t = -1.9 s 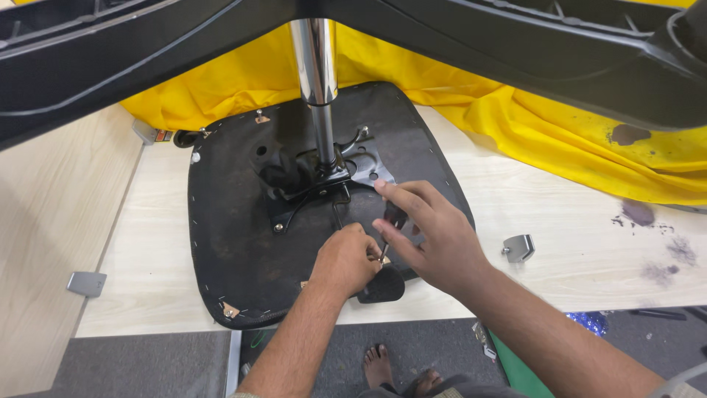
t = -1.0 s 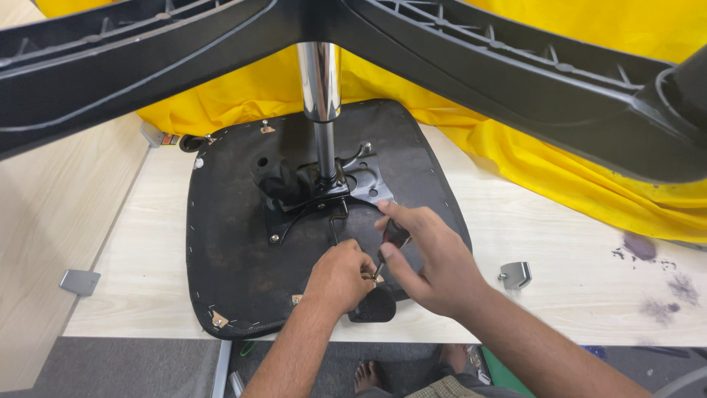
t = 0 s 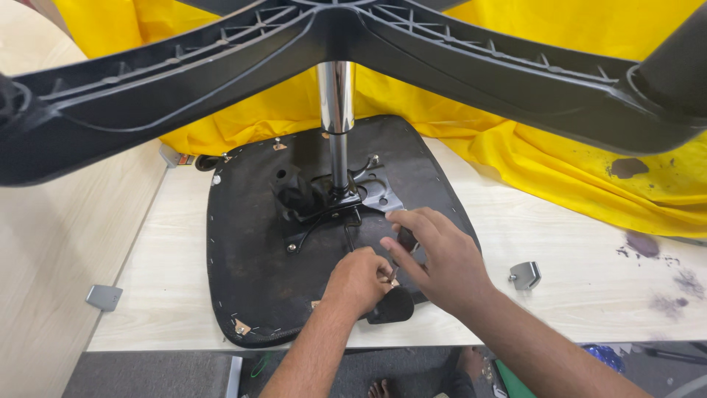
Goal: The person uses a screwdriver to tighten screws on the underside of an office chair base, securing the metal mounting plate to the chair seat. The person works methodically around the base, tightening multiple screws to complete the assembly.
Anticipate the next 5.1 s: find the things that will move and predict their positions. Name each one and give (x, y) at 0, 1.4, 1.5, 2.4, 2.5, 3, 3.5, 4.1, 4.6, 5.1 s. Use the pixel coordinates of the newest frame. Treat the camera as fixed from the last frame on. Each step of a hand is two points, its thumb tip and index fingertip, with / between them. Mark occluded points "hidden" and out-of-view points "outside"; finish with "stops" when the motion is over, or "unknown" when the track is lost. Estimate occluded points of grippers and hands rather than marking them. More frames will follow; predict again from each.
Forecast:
right hand: (388, 245)/(391, 213) (382, 251)/(383, 210) (390, 254)/(385, 212) (385, 256)/(390, 214) (385, 252)/(390, 213) (398, 246)/(388, 199) (383, 251)/(390, 203) (397, 248)/(387, 208) (384, 249)/(394, 209) (402, 248)/(398, 211)

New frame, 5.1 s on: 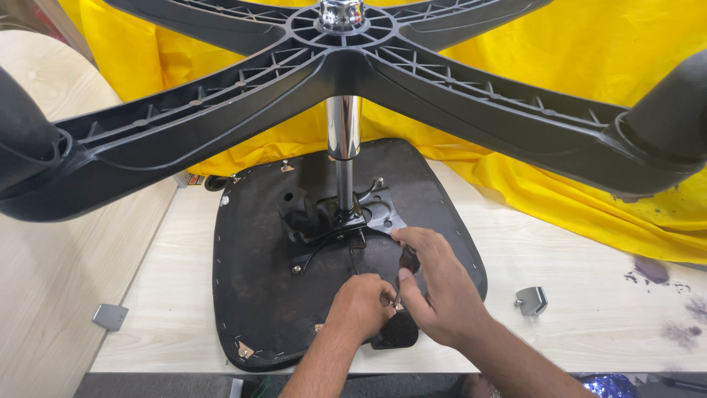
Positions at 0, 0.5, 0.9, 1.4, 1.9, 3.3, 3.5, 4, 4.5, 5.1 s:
right hand: (405, 272)/(401, 237) (393, 276)/(394, 231) (393, 273)/(402, 224) (399, 278)/(400, 236) (393, 268)/(405, 218) (388, 280)/(395, 231) (402, 282)/(398, 243) (390, 278)/(394, 237) (405, 279)/(399, 234) (397, 273)/(398, 233)

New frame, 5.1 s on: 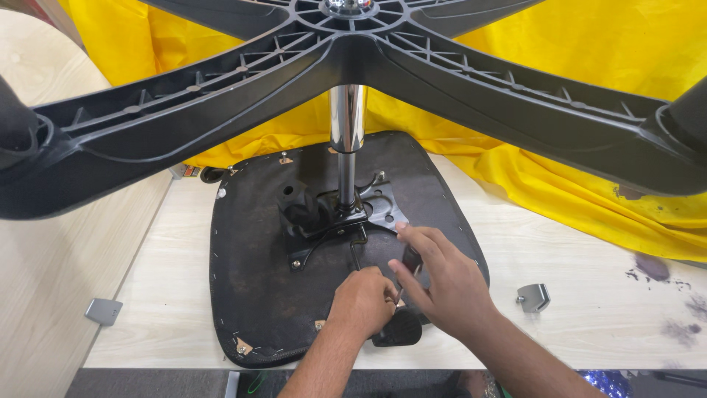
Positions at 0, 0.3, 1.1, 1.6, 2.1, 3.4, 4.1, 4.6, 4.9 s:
right hand: (400, 269)/(401, 229) (392, 274)/(396, 231) (410, 277)/(409, 230) (414, 273)/(405, 230) (396, 274)/(404, 232) (404, 274)/(401, 228) stops

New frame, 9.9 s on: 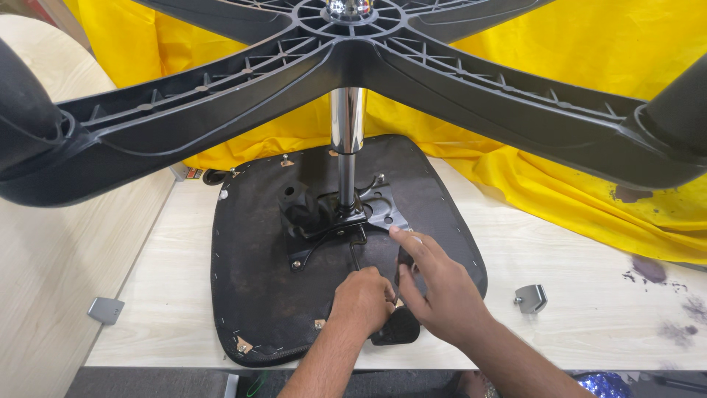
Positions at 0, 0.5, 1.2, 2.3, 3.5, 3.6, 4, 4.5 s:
dark-handled screwdriver: (403, 263) (405, 265) (403, 261) (412, 261) (401, 261) (400, 260) (402, 260) (417, 254)
right hand: (401, 274)/(397, 231) (391, 271)/(395, 226) (383, 271)/(400, 226) (391, 264)/(407, 223) (395, 272)/(396, 224) (393, 270)/(395, 228) (386, 266)/(399, 231) (405, 252)/(425, 219)

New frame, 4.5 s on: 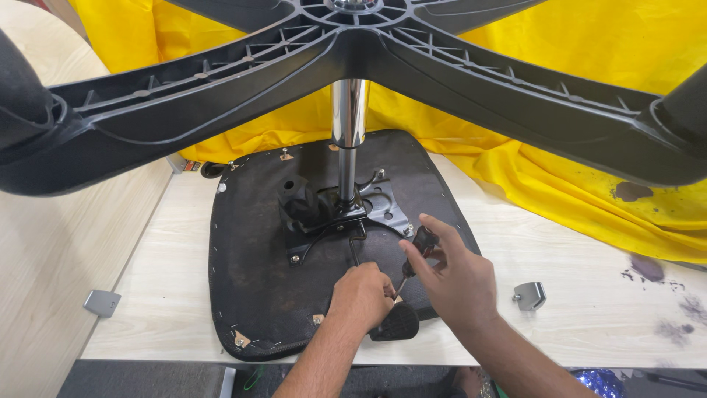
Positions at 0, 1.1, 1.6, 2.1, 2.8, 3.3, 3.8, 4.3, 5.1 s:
dark-handled screwdriver: (416, 252) (420, 259) (418, 257) (420, 255) (412, 259) (402, 263) (411, 257) (410, 261) (404, 263)
right hand: (404, 250)/(426, 217) (398, 264)/(430, 229) (403, 261)/(430, 227) (405, 260)/(429, 226) (396, 265)/(417, 230) (389, 270)/(395, 232) (394, 265)/(410, 218) (395, 263)/(403, 229) (388, 268)/(395, 225)

